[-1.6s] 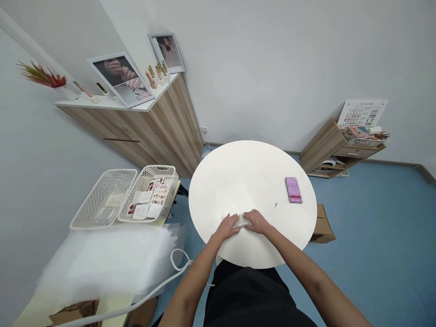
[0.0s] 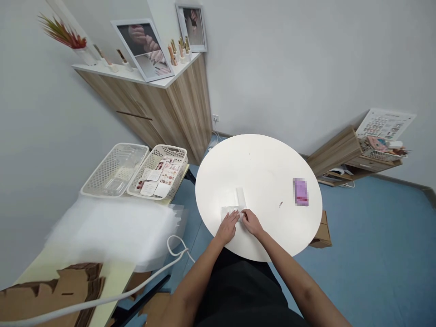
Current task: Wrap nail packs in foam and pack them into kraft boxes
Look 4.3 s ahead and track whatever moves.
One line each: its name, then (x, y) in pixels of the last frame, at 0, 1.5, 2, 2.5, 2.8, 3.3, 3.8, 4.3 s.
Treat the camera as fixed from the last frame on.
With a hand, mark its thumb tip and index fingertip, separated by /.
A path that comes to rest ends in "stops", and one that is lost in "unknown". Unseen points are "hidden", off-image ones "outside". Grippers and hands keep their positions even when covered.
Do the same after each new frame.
white foam-wrapped nail pack: (238, 211) (241, 206) (240, 206) (241, 203) (242, 198) (240, 200) stops
left hand: (232, 226)/(241, 216) (240, 223)/(245, 213) (237, 221)/(243, 212) (238, 214)/(244, 207) (238, 195)/(243, 188) (233, 198)/(231, 190) (157, 267)/(158, 256) outside
right hand: (244, 216)/(241, 213) (249, 215)/(243, 202) (248, 210)/(239, 206) (248, 206)/(241, 205) (249, 207)/(246, 196) (248, 213)/(241, 201) (210, 221)/(201, 214) (117, 304)/(101, 304)

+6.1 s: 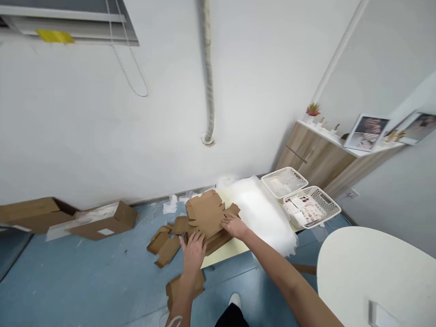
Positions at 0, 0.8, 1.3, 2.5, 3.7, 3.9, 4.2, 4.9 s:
kraft cardboard mailer box: (210, 216) (395, 280) outside outside outside outside stops
left hand: (202, 240)/(206, 237) (388, 315)/(408, 311) outside outside outside outside outside outside
right hand: (225, 226)/(222, 228) outside outside outside outside outside outside outside

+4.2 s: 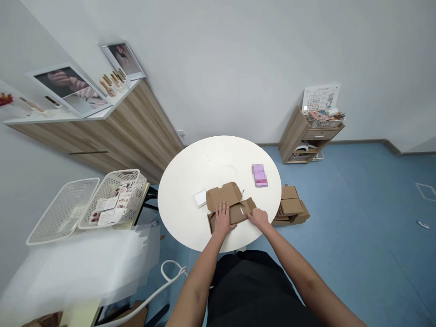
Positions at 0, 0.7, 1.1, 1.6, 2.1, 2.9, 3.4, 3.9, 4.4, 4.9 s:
left hand: (235, 224)/(229, 202) (233, 228)/(228, 203) (234, 228)/(228, 203) (234, 228)/(228, 202) (234, 229)/(229, 203) (219, 218)/(216, 211) (218, 231)/(219, 233) (212, 229)/(217, 234) (220, 231)/(220, 229) (212, 216)/(214, 216)
right hand: (248, 212)/(253, 215) (246, 208)/(247, 209) (256, 201)/(250, 209) (237, 213)/(243, 211) (240, 212)/(244, 213) (236, 227)/(229, 203) stops

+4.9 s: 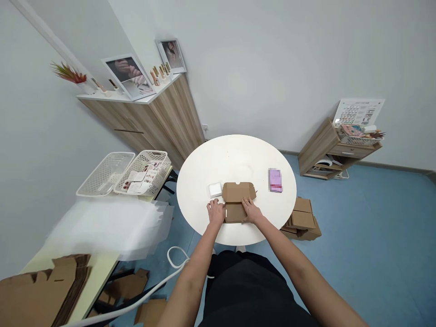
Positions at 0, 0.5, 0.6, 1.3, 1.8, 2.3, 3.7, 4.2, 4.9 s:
white foam-wrapped nail pack: (215, 190) (215, 190) (215, 190) (215, 190) (216, 187) (213, 189) (231, 197) (224, 196) (224, 196)
kraft cardboard mailer box: (236, 203) (236, 203) (236, 203) (238, 202) (239, 197) (237, 195) (235, 194) stops
left hand: (222, 207)/(224, 208) (220, 210)/(215, 203) (221, 210)/(218, 207) (225, 209)/(226, 208) (215, 194)/(215, 183) (211, 198)/(214, 184) (231, 208)/(234, 197) (223, 179)/(220, 176) (226, 181)/(224, 176)
right hand: (243, 224)/(240, 199) (242, 225)/(240, 200) (242, 225)/(240, 200) (241, 224)/(240, 199) (231, 215)/(241, 195) (230, 213)/(240, 194) (231, 215)/(237, 192) (253, 184)/(257, 185) (248, 186)/(249, 186)

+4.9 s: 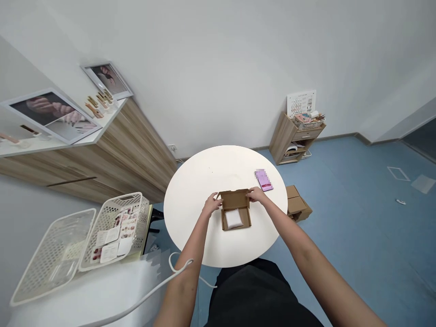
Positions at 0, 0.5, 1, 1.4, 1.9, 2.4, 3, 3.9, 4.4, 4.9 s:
kraft cardboard mailer box: (235, 211) (236, 219) (236, 221) (235, 220) (237, 227) (234, 217) (234, 220) (234, 221) (233, 221) (244, 220)
left hand: (223, 199)/(219, 194) (221, 220)/(223, 212) (221, 224)/(223, 214) (220, 228)/(224, 217) (228, 243)/(224, 226) (223, 227)/(220, 219) (221, 218)/(220, 219) (220, 221)/(220, 217) (221, 230)/(221, 221) (232, 225)/(235, 216)
right hand: (246, 196)/(246, 195) (253, 213)/(247, 209) (255, 218)/(246, 210) (255, 220)/(247, 213) (255, 240)/(250, 222) (251, 221)/(249, 209) (245, 214)/(244, 215) (247, 215)/(245, 211) (245, 228)/(245, 211) (261, 224)/(254, 212)

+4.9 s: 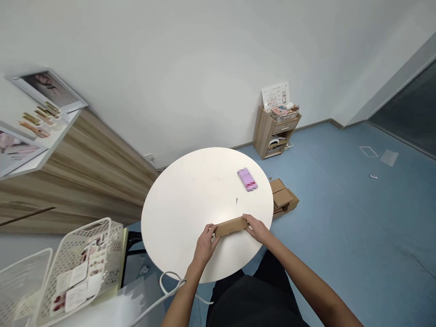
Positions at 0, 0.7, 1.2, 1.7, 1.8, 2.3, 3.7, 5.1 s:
kraft cardboard mailer box: (230, 227) (298, 183) (277, 181) (278, 182) (282, 185) stops
small clear plastic case: hidden hidden hidden hidden hidden hidden outside (67, 326)
left hand: (218, 236)/(220, 226) (294, 192)/(286, 186) unknown
right hand: (247, 228)/(240, 217) (310, 177)/(305, 179) (285, 179)/(283, 176) (290, 183)/(288, 179) (291, 183)/(288, 180) (266, 195)/(263, 195) outside outside/(76, 316)

